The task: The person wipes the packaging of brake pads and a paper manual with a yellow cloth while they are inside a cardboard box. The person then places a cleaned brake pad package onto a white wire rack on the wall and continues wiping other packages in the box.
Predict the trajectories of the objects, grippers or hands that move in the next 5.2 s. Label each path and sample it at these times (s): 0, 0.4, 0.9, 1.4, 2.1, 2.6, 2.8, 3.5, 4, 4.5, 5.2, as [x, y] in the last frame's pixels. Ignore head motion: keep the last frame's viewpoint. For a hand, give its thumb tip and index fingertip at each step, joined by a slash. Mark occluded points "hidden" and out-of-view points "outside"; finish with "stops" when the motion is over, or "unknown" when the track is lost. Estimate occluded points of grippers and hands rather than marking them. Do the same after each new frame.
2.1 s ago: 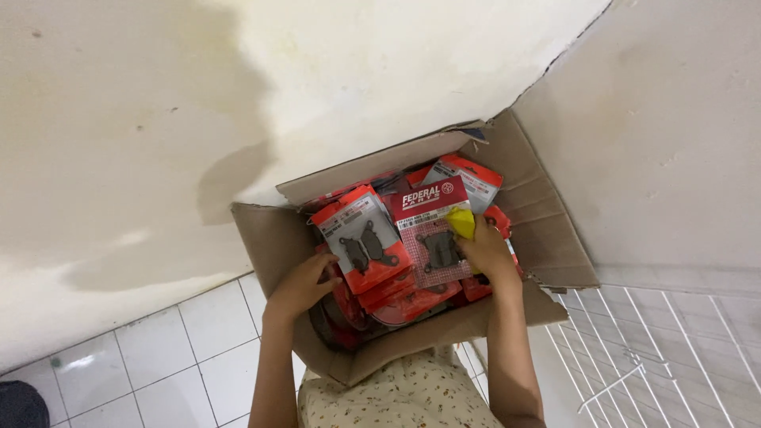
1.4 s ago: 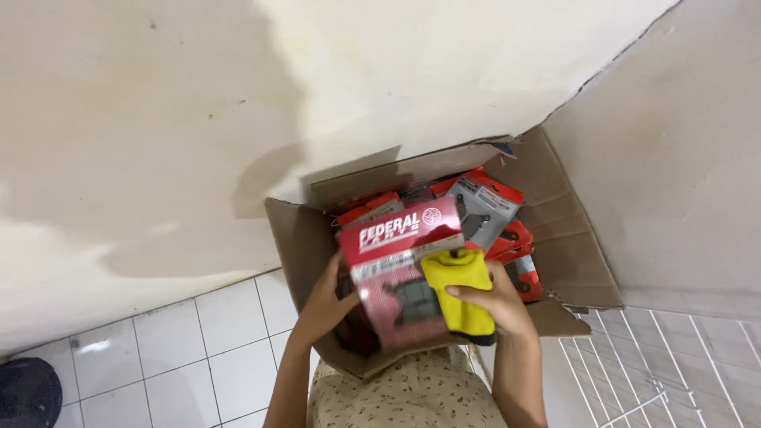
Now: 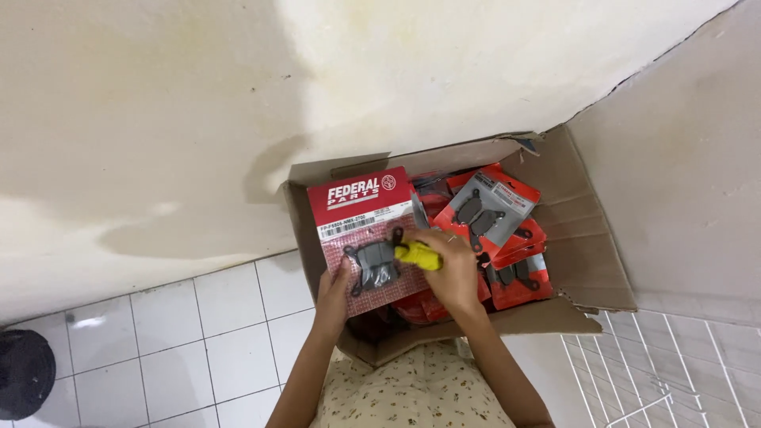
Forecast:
red Federal Parts brake pad package: [370, 241] [366, 241] [349, 233] [355, 233] [364, 236] [366, 237] [365, 239] [349, 234] [351, 235] [366, 244] [383, 255]
yellow cloth: [419, 254] [415, 251] [406, 287] [397, 291] [389, 303] [375, 317] [411, 289] [394, 296] [395, 296] [426, 272] [427, 269]
left hand: [341, 258]/[350, 252] [340, 257]/[350, 250] [329, 256]/[338, 246] [337, 261]/[343, 246] [350, 263]/[350, 243] [337, 266]/[347, 242] [364, 272]/[340, 248] [362, 273]/[333, 245] [362, 270]/[329, 244] [363, 273]/[339, 244] [375, 285]/[352, 245]
right hand: [420, 259]/[411, 237] [417, 259]/[422, 232] [405, 289]/[412, 266] [392, 293]/[400, 270] [384, 309]/[393, 284] [372, 322]/[370, 292] [396, 299]/[407, 273] [389, 303]/[402, 279] [391, 299]/[406, 274] [417, 282]/[422, 259] [422, 275]/[426, 251]

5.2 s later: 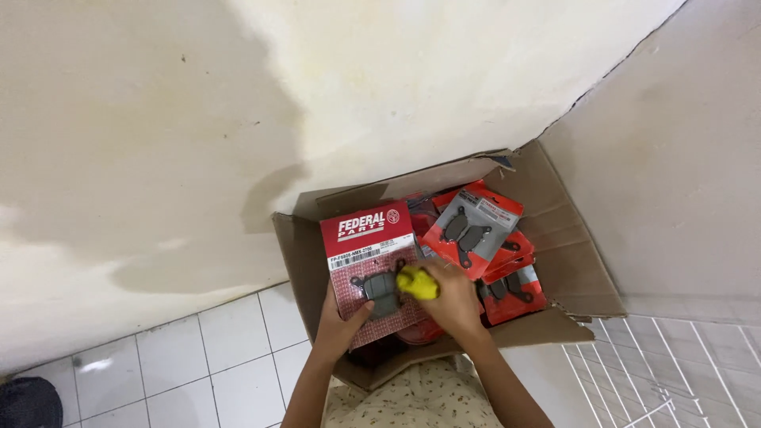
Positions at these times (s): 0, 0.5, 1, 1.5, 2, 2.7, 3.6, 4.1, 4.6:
red Federal Parts brake pad package: [376, 272] [378, 278] [373, 276] [359, 268] [368, 260] [364, 248] [369, 265] [378, 281] [380, 287]
yellow cloth: [417, 283] [430, 290] [436, 286] [420, 315] [377, 335] [375, 329] [375, 310] [364, 287] [385, 301]
left hand: [370, 302]/[346, 265] [372, 306]/[350, 270] [366, 302]/[346, 270] [356, 294]/[334, 267] [365, 293]/[345, 264] [346, 279]/[338, 256] [330, 292]/[347, 266] [335, 305]/[351, 279] [370, 309]/[344, 262]
right hand: [413, 289]/[415, 265] [421, 297]/[423, 272] [426, 299]/[424, 270] [418, 321]/[418, 294] [379, 337]/[380, 312] [374, 330]/[375, 305] [376, 315]/[373, 291] [365, 295]/[363, 270] [389, 311]/[370, 282]

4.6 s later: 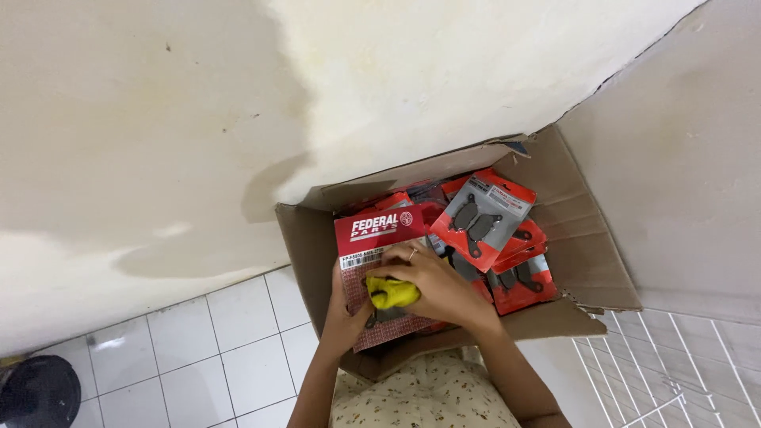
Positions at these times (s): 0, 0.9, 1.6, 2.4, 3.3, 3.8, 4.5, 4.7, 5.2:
red Federal Parts brake pad package: [385, 277] [391, 278] [386, 269] [353, 254] [346, 251] [356, 251] [373, 264] [403, 279] [407, 281]
yellow cloth: [391, 292] [404, 282] [417, 270] [420, 280] [425, 261] [404, 247] [408, 246] [417, 201] [396, 209]
left hand: [376, 299]/[349, 252] [377, 299]/[353, 251] [374, 291]/[345, 250] [354, 276]/[315, 244] [347, 272]/[302, 247] [360, 277]/[314, 250] [367, 288]/[335, 253] [390, 297]/[361, 256] [392, 303]/[363, 256]
right hand: [395, 302]/[376, 274] [417, 289]/[390, 268] [419, 280]/[411, 254] [419, 286]/[422, 264] [420, 251]/[434, 232] [398, 239]/[411, 224] [402, 237]/[413, 216] [408, 205]/[421, 188] [393, 225]/[407, 194]

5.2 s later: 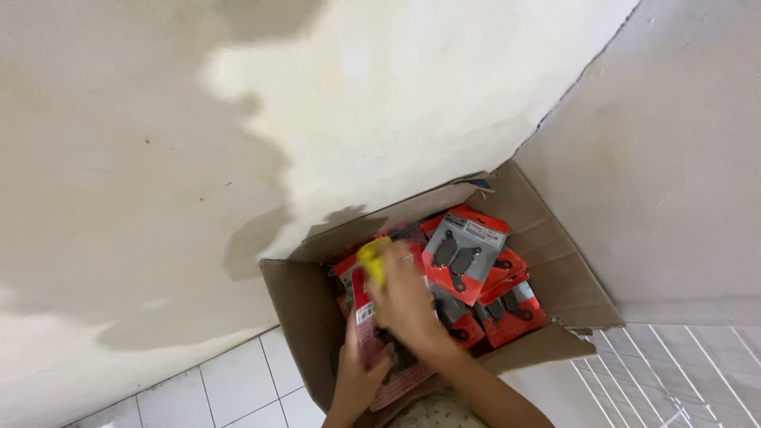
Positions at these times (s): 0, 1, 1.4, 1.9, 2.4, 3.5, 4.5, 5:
red Federal Parts brake pad package: [397, 327] [373, 331] [374, 329] [400, 347] [398, 348] [377, 329] [377, 306] [369, 278]
yellow cloth: [375, 259] [385, 290] [404, 267] [384, 289] [382, 285] [387, 302] [363, 324] [363, 340]
left hand: [385, 351]/[352, 307] [364, 349]/[335, 306] [364, 347]/[322, 297] [380, 368]/[356, 304] [378, 369]/[354, 299] [371, 353]/[336, 288] [330, 340]/[329, 284] [329, 321]/[351, 298]
right hand: [374, 275]/[383, 244] [394, 310]/[376, 282] [404, 283]/[400, 253] [399, 306]/[381, 285] [387, 300]/[374, 272] [393, 323]/[375, 307] [368, 345]/[357, 313] [366, 362]/[360, 328]

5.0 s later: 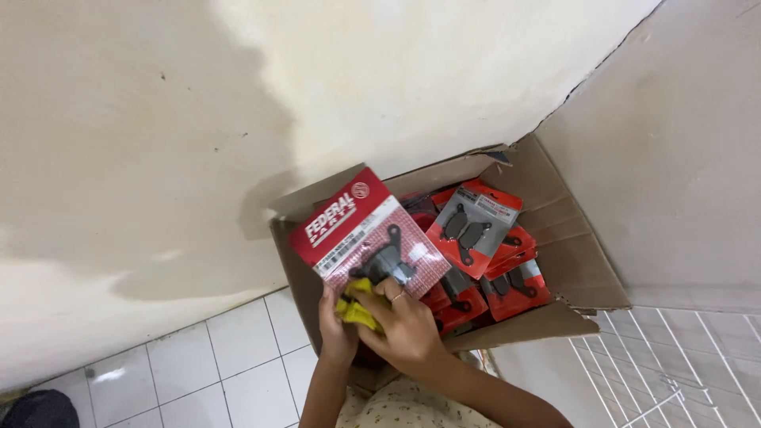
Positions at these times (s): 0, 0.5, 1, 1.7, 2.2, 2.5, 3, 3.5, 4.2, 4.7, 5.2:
red Federal Parts brake pad package: [370, 246] [346, 248] [365, 261] [351, 251] [343, 254] [342, 251] [360, 255] [351, 259] [332, 271] [344, 265] [350, 274]
yellow cloth: [360, 306] [392, 311] [422, 275] [399, 305] [408, 301] [382, 312] [352, 307] [344, 293] [398, 287] [415, 309] [383, 331]
left hand: [327, 285]/[351, 265] [353, 280]/[330, 256] [358, 286]/[342, 261] [347, 280]/[331, 258] [342, 281]/[323, 257] [331, 282]/[329, 263] [316, 289]/[346, 271] [315, 295]/[332, 271] [301, 295]/[314, 279] [310, 292]/[321, 276] [357, 310]/[347, 275]
right hand: [362, 327]/[358, 293] [394, 334]/[390, 300] [415, 288]/[416, 257] [393, 322]/[394, 290] [405, 314]/[404, 286] [380, 328]/[376, 299] [348, 321]/[342, 293] [339, 292]/[335, 265] [391, 273]/[395, 244] [407, 290]/[410, 267] [380, 339]/[382, 324]

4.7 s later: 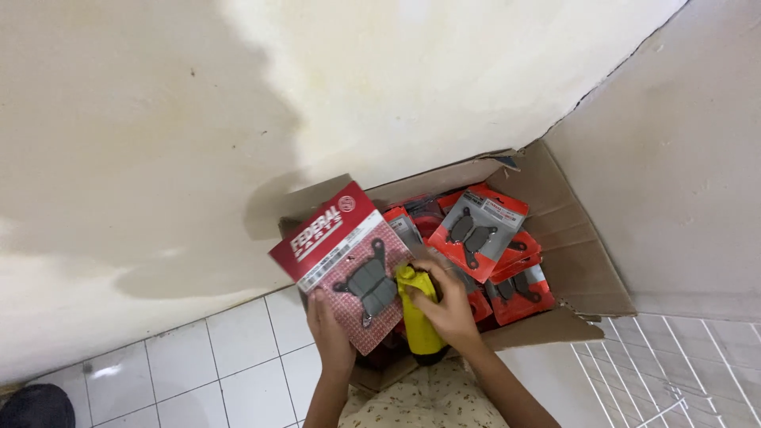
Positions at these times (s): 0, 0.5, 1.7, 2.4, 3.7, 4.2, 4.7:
red Federal Parts brake pad package: [348, 265] [353, 274] [324, 271] [339, 268] stops
yellow cloth: [420, 311] [387, 333] [421, 292] [380, 324] [373, 330] [380, 321] [402, 297]
left hand: [314, 292]/[325, 276] [360, 311]/[350, 275] [288, 312]/[319, 269] [300, 314]/[333, 282] [295, 306]/[326, 277] [298, 307]/[332, 275] [299, 301]/[329, 271]
right hand: [412, 292]/[415, 269] [384, 341]/[387, 326] [413, 286]/[420, 267] [381, 326]/[379, 306] [368, 367]/[358, 369] [373, 359]/[366, 364] [392, 334]/[385, 331]

